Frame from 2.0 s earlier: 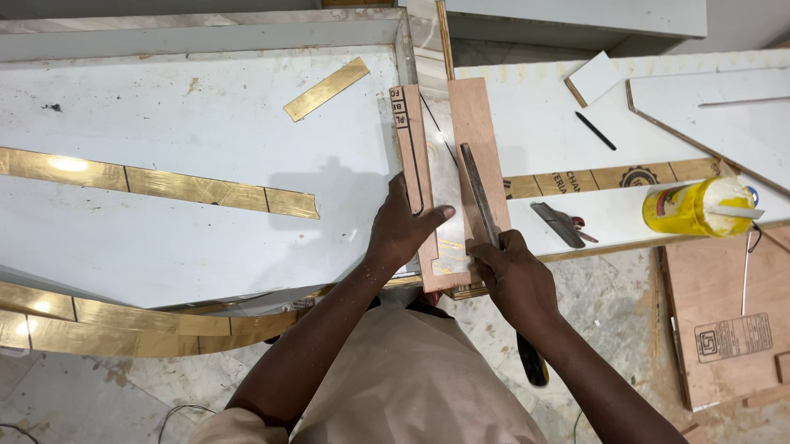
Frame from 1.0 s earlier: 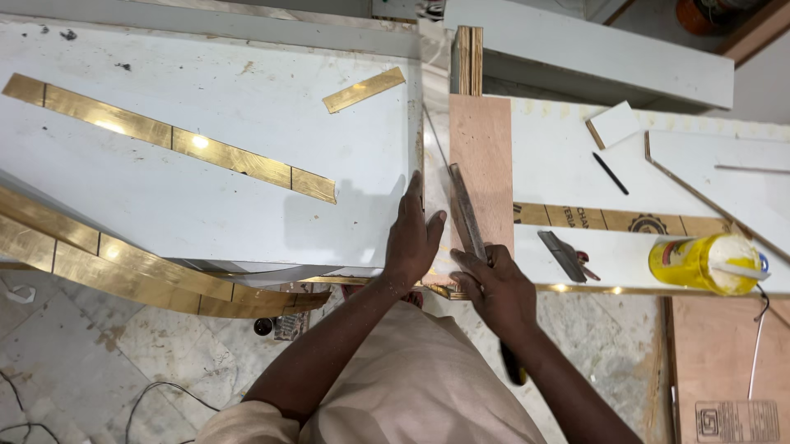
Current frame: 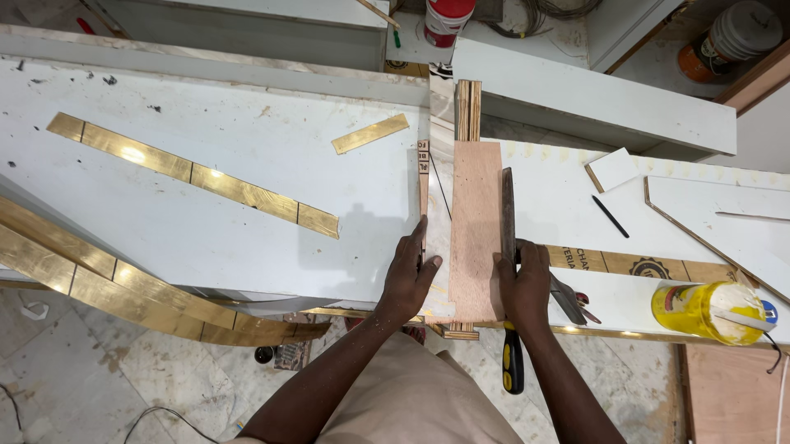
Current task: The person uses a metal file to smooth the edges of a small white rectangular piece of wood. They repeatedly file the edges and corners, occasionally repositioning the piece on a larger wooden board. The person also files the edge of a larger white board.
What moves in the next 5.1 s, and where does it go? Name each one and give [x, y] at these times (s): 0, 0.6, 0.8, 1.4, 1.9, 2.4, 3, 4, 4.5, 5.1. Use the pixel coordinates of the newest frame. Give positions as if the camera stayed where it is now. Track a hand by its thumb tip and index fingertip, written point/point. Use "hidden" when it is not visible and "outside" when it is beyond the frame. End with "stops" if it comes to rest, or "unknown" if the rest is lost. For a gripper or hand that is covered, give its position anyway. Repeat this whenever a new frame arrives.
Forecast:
metal file with black and yellow handle: [510, 274] [494, 270] [489, 250] [463, 238] [474, 254] [447, 248] [441, 247] [407, 264] [411, 258] [408, 264]
rectangular pinkish plywood board: [478, 229] [483, 224] [484, 215] [490, 214] stops
white marble-patterned laminate strip: [441, 185] [441, 184] [435, 181] [435, 168] [428, 174] [435, 158] [438, 171] [436, 171] [430, 163] [424, 161]
left hand: [438, 259]/[421, 217] [436, 251]/[420, 212] [436, 251]/[418, 212] [439, 254]/[425, 209] [439, 261]/[437, 215] [440, 264]/[429, 221] [450, 285]/[423, 228] [432, 266]/[423, 248] stops
right hand: [499, 254]/[510, 249] [487, 256]/[495, 247] [477, 246]/[483, 243] [446, 239]/[461, 218] [454, 223]/[464, 220] [438, 209]/[445, 212] [436, 208]/[443, 207] [437, 235]/[437, 228] [440, 253]/[436, 225] [435, 257]/[435, 224]

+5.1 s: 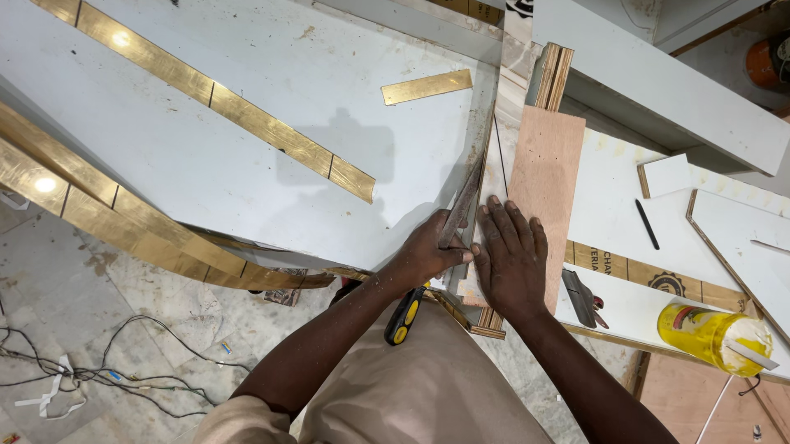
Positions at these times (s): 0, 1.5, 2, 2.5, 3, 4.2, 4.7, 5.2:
metal file with black and yellow handle: [442, 245] [428, 359] [433, 335] [460, 301] [448, 285] [408, 289] [433, 281] [440, 285]
left hand: [471, 256]/[464, 225] [454, 360]/[444, 325] [452, 317]/[441, 314] [454, 280]/[444, 274] [454, 276]/[444, 270] [434, 284]/[419, 265] [460, 284]/[456, 279] [470, 295]/[459, 279]
right hand: [476, 246]/[484, 210] [479, 243]/[489, 207] [475, 244]/[485, 208] [465, 252]/[487, 207] [470, 250]/[488, 207] [469, 279]/[485, 215] [472, 307]/[480, 215] [473, 306]/[479, 218]

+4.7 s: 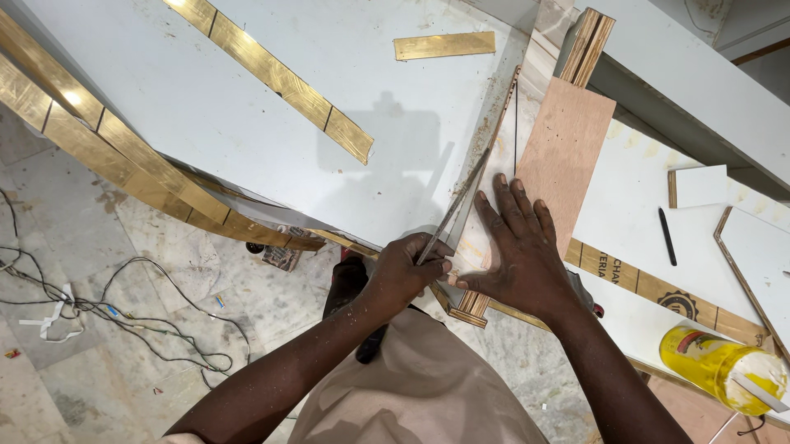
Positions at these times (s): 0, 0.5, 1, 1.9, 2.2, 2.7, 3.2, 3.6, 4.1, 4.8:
metal file with black and yellow handle: [422, 259] [428, 264] [429, 256] [434, 252] [434, 253] [437, 250] [435, 248] [436, 247] [429, 249] [430, 250]
left hand: [449, 265]/[447, 260] [457, 277]/[449, 260] [452, 264]/[449, 237] stops
right hand: [459, 290]/[479, 195] [460, 289]/[478, 198] [458, 267]/[489, 192] [462, 267]/[482, 192] [465, 267]/[471, 214] [469, 263]/[469, 232] [465, 263]/[468, 229] stops

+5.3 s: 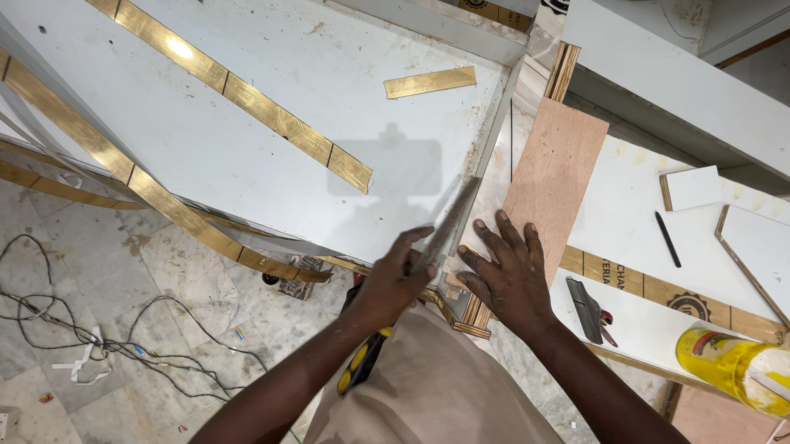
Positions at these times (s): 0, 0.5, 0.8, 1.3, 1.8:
metal file with black and yellow handle: [415, 275] [426, 321] [435, 327] [442, 232] [502, 255]
left hand: [435, 272]/[432, 240] [416, 303]/[440, 279] [440, 332]/[455, 294] [472, 244]/[466, 231] [511, 255]/[503, 225]
right hand: [460, 281]/[461, 251] [460, 279]/[461, 250] [460, 280]/[461, 249] [457, 279]/[460, 250] [465, 273]/[466, 234]

